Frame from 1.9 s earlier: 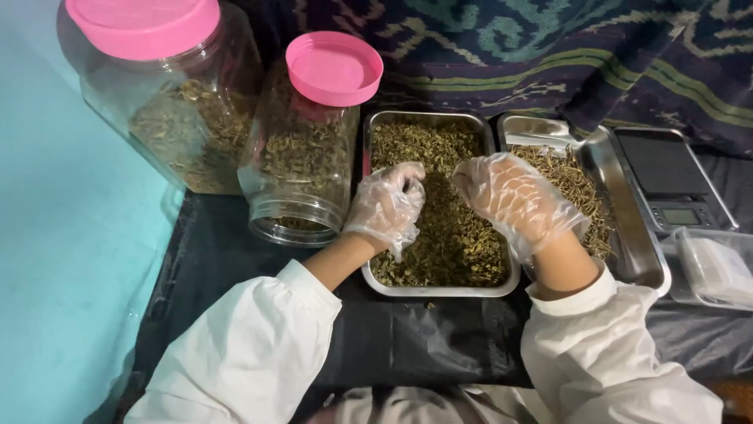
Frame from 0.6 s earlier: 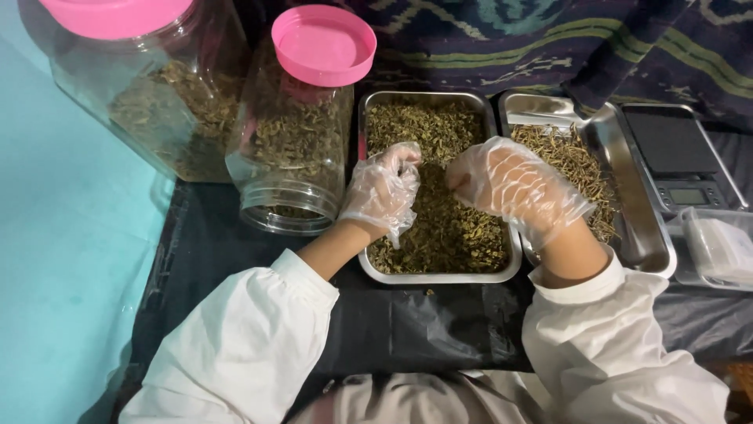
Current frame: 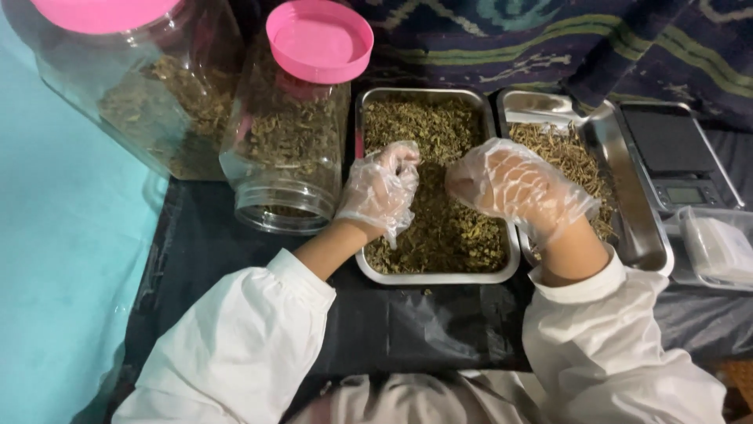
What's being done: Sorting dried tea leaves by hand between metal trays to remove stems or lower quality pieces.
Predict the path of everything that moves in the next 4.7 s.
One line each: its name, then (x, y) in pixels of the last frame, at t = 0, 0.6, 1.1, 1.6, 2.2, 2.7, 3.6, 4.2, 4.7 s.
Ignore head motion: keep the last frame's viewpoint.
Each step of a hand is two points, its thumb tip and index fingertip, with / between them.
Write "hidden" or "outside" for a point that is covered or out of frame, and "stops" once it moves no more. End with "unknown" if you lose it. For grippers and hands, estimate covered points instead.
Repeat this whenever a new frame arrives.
dried tea leaf sprig: hidden hidden hidden hidden (429, 159) (426, 162) (422, 171) (412, 170) (420, 172)
left hand: (415, 166)/(413, 158) (408, 172)/(416, 153) (409, 169)/(416, 148) (413, 162)/(413, 143) (418, 168)/(414, 155) (420, 177)/(414, 159) (436, 186)/(420, 173) (423, 178)/(414, 171) (427, 174)/(418, 172)
right hand: (448, 185)/(452, 183) (557, 145)/(573, 146) (572, 144)/(556, 151) (443, 175)/(426, 168) (449, 156)/(444, 153) (444, 169)/(437, 166) (421, 169)/(414, 159) (424, 165)/(406, 143) (417, 188)/(414, 173)

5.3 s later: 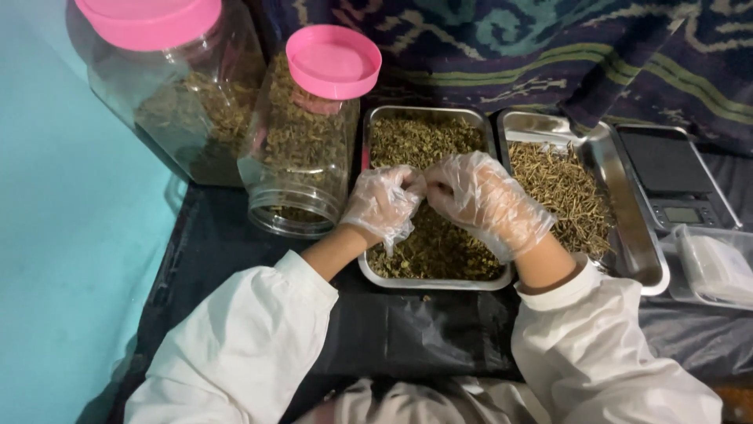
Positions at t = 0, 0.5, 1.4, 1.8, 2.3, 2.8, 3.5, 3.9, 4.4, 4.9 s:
dried tea leaf sprig: hidden hidden hidden (430, 183) (425, 184) (421, 185) (415, 186) (415, 185) (423, 181) (425, 183)
left hand: (429, 188)/(419, 188) (422, 178)/(416, 168) (420, 185)/(415, 181) (424, 189)/(418, 189) (427, 192)/(415, 193) (428, 220)/(421, 203) (418, 211)/(407, 190) (418, 208)/(413, 190) (413, 199)/(416, 185) (417, 207)/(413, 189)
right hand: (422, 198)/(420, 186) (406, 210)/(420, 173) (417, 207)/(438, 178) (430, 216)/(433, 194) (415, 200)/(440, 174) (417, 197)/(441, 174) (415, 198)/(427, 192) (415, 195)/(436, 197) (423, 196)/(428, 182) (435, 187)/(441, 181)

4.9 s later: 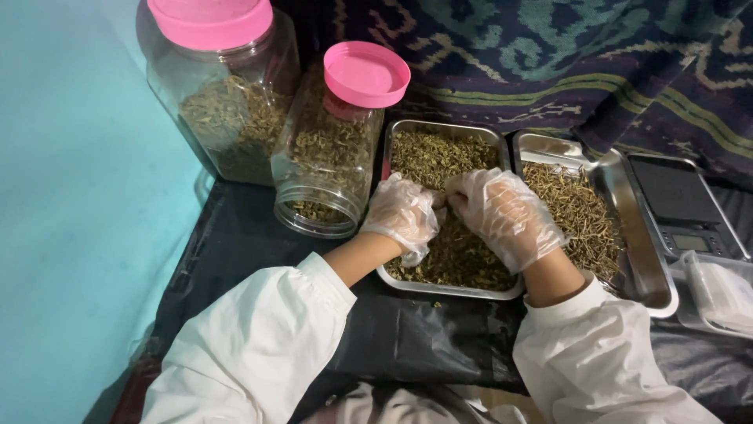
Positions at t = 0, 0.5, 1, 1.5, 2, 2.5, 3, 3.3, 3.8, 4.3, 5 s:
dried tea leaf sprig: (441, 197) (450, 183) hidden hidden hidden hidden hidden hidden hidden hidden hidden
left hand: (432, 219)/(428, 203) (437, 202)/(425, 200) (433, 185)/(428, 165) (444, 189)/(436, 179) (442, 193)/(436, 185) (448, 202)/(437, 185) (444, 199)/(435, 181) (445, 199)/(436, 183) (448, 203)/(437, 182) stops
right hand: (453, 200)/(458, 194) (459, 178)/(456, 171) (421, 271)/(428, 209) (419, 245)/(430, 204) (430, 221)/(443, 201) (440, 200)/(450, 198) (436, 190)/(443, 170) (436, 200)/(444, 182) (430, 202)/(440, 191) (440, 204)/(455, 190) (431, 209)/(456, 200)

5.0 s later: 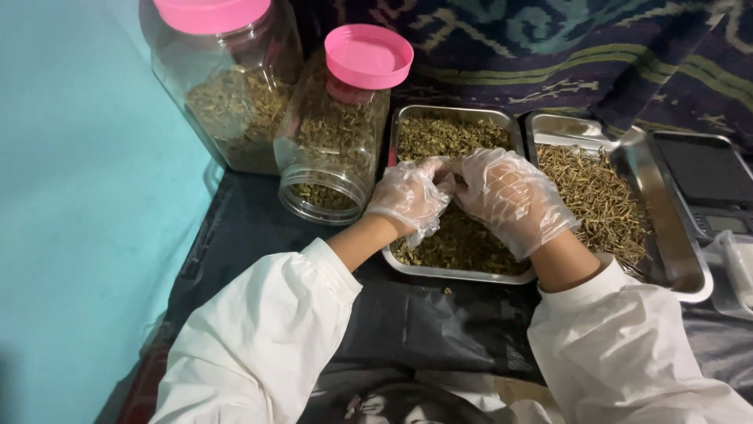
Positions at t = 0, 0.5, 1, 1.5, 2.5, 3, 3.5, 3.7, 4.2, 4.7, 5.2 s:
left hand: (459, 186)/(449, 167) (458, 188)/(447, 170) (454, 189)/(447, 159) (439, 191)/(438, 160) (436, 175)/(439, 142) (436, 168)/(434, 135) (432, 170)/(425, 131) (433, 168)/(425, 133) (428, 142)/(430, 140) (422, 147)/(418, 126) (426, 148)/(423, 129)
right hand: (439, 191)/(466, 182) (445, 191)/(460, 167) (446, 185)/(452, 176) (452, 180)/(461, 175) (467, 229)/(466, 177) (464, 159)/(466, 129) (464, 211)/(442, 189) (464, 165)/(460, 159) (427, 220)/(423, 175) (476, 184)/(455, 172) (476, 165)/(469, 150)

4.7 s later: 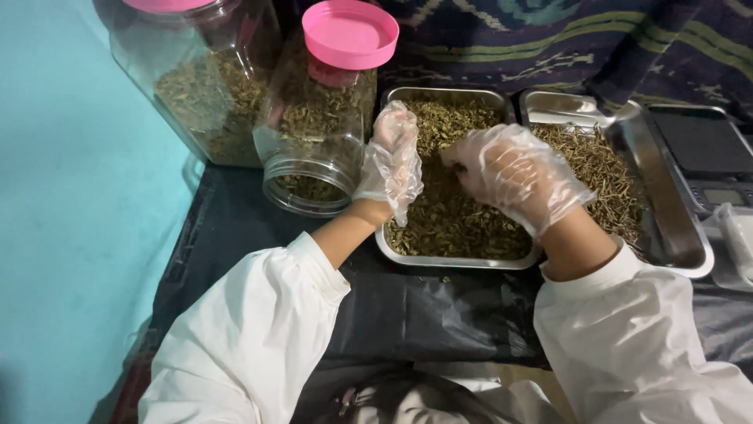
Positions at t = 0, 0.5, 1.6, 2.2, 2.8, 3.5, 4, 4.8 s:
left hand: (412, 133)/(406, 110) (416, 133)/(412, 113) (385, 133)/(402, 149) (400, 138)/(416, 145) (418, 139)/(424, 130) (441, 150)/(434, 147) (449, 165)/(451, 165) (440, 158)/(439, 150)
right hand: (470, 169)/(447, 157) (469, 149)/(461, 134) (466, 157)/(469, 148) (462, 192)/(459, 156) (422, 209)/(423, 205) (464, 159)/(473, 165) (471, 156)/(467, 151) (463, 174)/(458, 178)

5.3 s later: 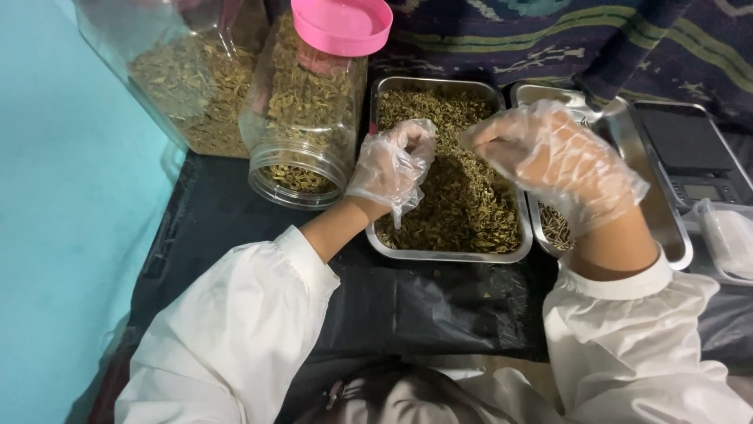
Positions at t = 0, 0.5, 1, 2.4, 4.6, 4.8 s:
left hand: (431, 147)/(432, 143) (417, 141)/(418, 117) (400, 128)/(417, 118) (413, 143)/(418, 121) (415, 146)/(416, 115) (415, 146)/(410, 110)
right hand: (480, 141)/(468, 144) (559, 134)/(564, 126) (448, 188)/(450, 197) (567, 143)/(579, 154) (458, 161)/(460, 162) (454, 187)/(473, 190)

